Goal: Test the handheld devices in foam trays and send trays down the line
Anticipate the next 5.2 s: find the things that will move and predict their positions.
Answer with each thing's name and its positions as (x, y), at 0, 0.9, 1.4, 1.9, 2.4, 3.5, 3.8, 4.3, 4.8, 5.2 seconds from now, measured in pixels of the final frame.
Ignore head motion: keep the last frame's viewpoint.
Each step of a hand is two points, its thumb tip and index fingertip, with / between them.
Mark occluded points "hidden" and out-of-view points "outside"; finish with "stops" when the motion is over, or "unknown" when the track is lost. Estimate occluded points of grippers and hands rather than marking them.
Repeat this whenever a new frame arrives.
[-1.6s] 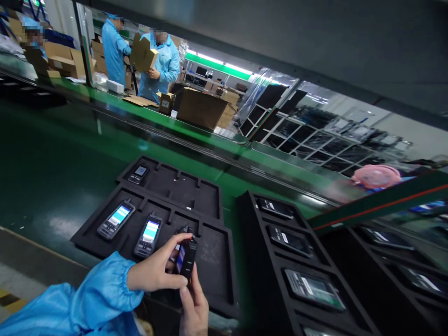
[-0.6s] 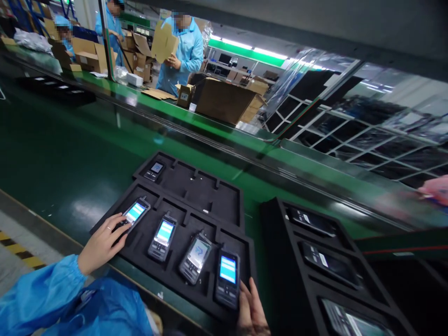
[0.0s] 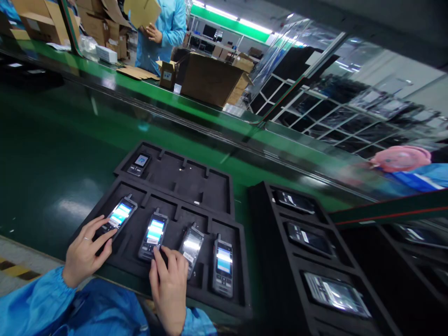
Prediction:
left hand: (108, 238)/(117, 231) (107, 238)/(117, 230) (111, 231)/(116, 219) (127, 225)/(129, 211) (116, 225)/(119, 216) (114, 226)/(119, 221) (115, 227)/(122, 219) (114, 226)/(120, 218) (121, 226)/(125, 218) (181, 276)/(191, 270)
right hand: (157, 263)/(154, 247) (158, 260)/(153, 248) (158, 261)/(153, 248) (163, 241)/(166, 224) (163, 238)/(163, 224) (162, 243)/(159, 233) (162, 243)/(159, 234) (161, 243)/(159, 234) (232, 277)/(234, 262) (231, 292)/(230, 275)

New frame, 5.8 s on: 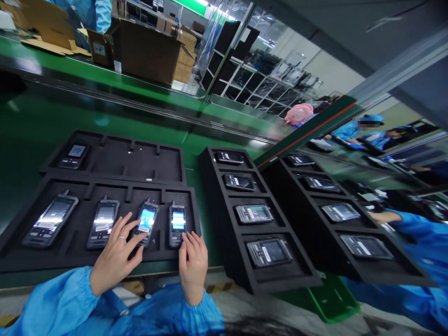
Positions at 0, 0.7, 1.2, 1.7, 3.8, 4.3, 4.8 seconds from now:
left hand: (138, 244)/(146, 236) (138, 243)/(145, 236) (138, 243)/(145, 235) (138, 243)/(145, 236) (71, 117)/(65, 111) (25, 146)/(18, 152) (71, 151)/(62, 138)
right hand: (184, 244)/(182, 233) (184, 244)/(182, 234) (181, 225)/(184, 213) (186, 229)/(184, 221) unknown

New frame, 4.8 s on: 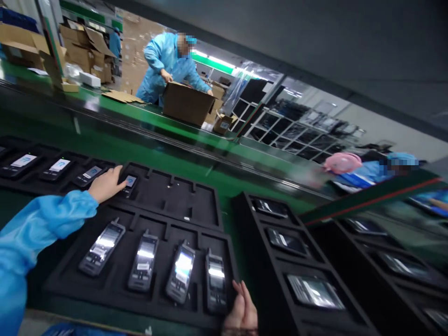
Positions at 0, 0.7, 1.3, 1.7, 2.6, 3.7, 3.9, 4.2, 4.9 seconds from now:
small black handheld device: (128, 185) (143, 242) (185, 285) (180, 293) (183, 306) (188, 313) (189, 310) (190, 308) (148, 222)
left hand: (124, 181)/(119, 168) (148, 238)/(141, 207) (191, 292)/(181, 257) (186, 290)/(175, 252) outside/(181, 257) (187, 316)/(184, 260) (189, 319)/(179, 256) (186, 310)/(173, 253) (159, 233)/(144, 195)

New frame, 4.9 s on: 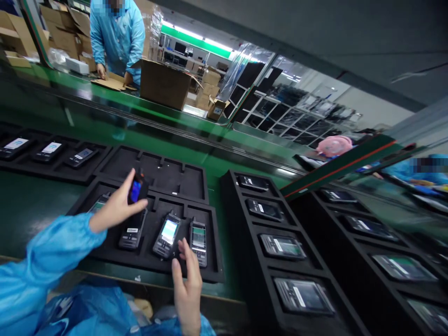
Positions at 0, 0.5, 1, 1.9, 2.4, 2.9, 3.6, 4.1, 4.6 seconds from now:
small black handheld device: (137, 191) (120, 161) (116, 163) stops
left hand: (147, 199)/(133, 169) (125, 167)/(117, 148) (113, 163)/(113, 159) (114, 165)/(114, 164) (113, 166)/(115, 164) (113, 166)/(115, 165) (91, 184)/(93, 177) (77, 216)/(78, 204) (75, 218)/(77, 204)
right hand: (175, 260)/(181, 239) (174, 256)/(172, 243) (169, 254)/(167, 244) (167, 253)/(167, 246) (170, 236)/(177, 225) (174, 242)/(176, 231) (214, 252)/(219, 237) (187, 246)/(182, 234) (180, 243)/(173, 233)

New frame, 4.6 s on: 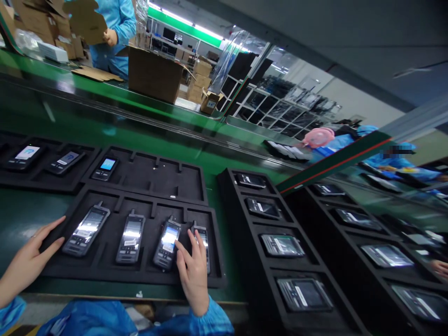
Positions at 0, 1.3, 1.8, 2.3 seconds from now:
black foam tray of four antenna devices: (139, 238) (135, 238) (179, 266) (286, 263)
right hand: (181, 251)/(173, 241) (234, 248)/(224, 231) (230, 335)/(227, 293) outside

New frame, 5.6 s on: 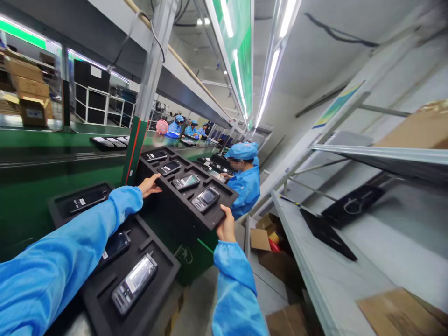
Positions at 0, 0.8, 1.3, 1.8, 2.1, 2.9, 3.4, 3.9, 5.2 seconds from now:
black foam tray of four antenna devices: (186, 185) (186, 179) (184, 181) (160, 159) stops
stack of black foam trays with devices: (182, 201) (181, 195) (180, 198) (148, 181) stops
left hand: (160, 175)/(162, 179) (159, 176)/(157, 178) (161, 176)/(160, 179) (33, 294)/(47, 279) unknown
right hand: (226, 202)/(220, 202) (226, 190)/(223, 191) (224, 195)/(220, 195) outside outside outside unknown

